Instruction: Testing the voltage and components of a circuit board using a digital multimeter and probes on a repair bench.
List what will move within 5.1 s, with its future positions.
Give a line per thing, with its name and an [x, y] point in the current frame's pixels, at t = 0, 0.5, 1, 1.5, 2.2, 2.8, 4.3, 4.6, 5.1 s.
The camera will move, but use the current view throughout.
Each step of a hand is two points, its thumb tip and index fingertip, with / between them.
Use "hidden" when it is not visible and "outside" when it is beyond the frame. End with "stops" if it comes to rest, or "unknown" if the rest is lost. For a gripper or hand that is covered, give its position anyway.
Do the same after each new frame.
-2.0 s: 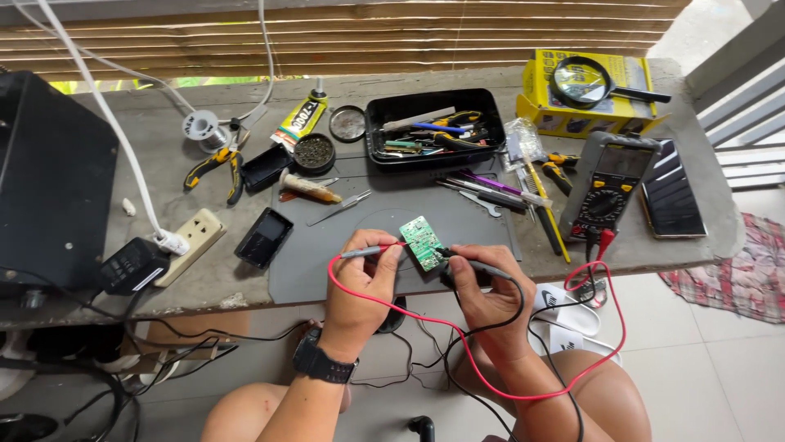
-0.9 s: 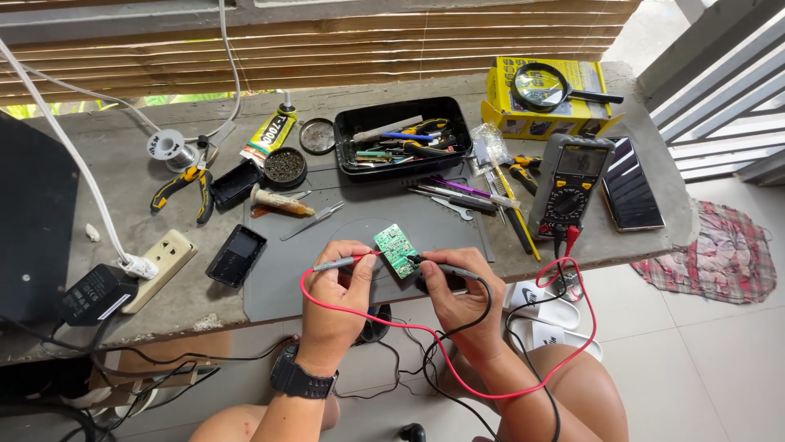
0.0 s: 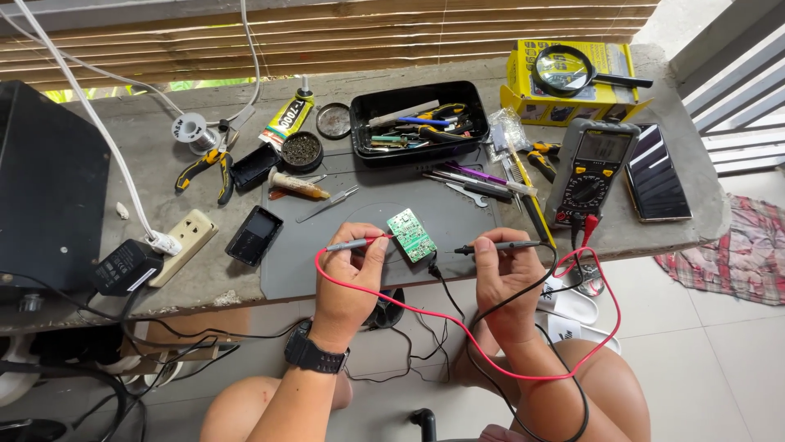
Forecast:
right hand: [484, 241]/[483, 244] [470, 243]/[472, 245] stops

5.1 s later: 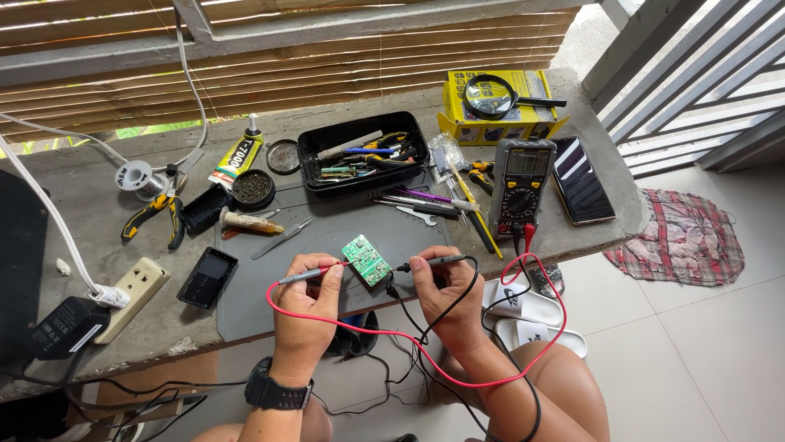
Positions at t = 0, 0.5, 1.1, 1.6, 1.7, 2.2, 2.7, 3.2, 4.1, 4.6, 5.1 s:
gray multimeter probe with red lead: [308, 274] [309, 274] [310, 274] [310, 274] [310, 274] [309, 274] [309, 275] [308, 274] [309, 274] [309, 274] [322, 293]
left hand: [336, 263]/[334, 265] [336, 265]/[334, 266] [337, 266]/[336, 266] [338, 267]/[336, 267] [337, 268]/[336, 268] [337, 267]/[336, 267] [338, 267]/[336, 268] [338, 267]/[336, 267] [337, 266]/[336, 267] [337, 267]/[336, 267] [353, 274]/[352, 277]

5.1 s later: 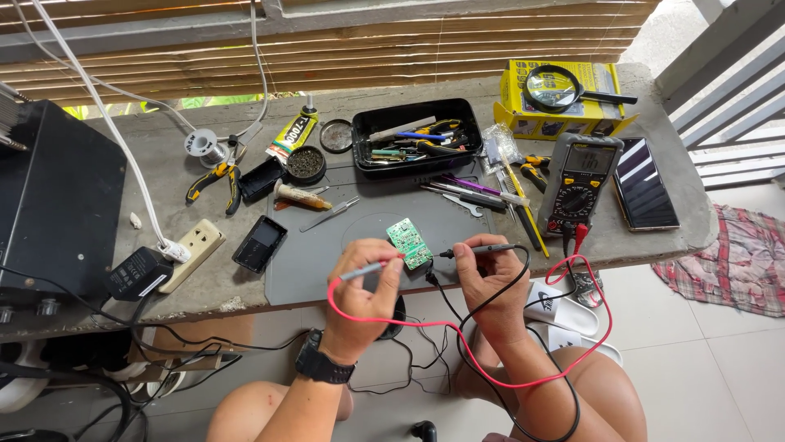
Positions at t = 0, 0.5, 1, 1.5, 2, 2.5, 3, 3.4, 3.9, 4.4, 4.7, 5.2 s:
gray multimeter probe with red lead: [367, 269] [388, 275] stops
left hand: [398, 254]/[397, 257] [418, 264]/[415, 268] stops

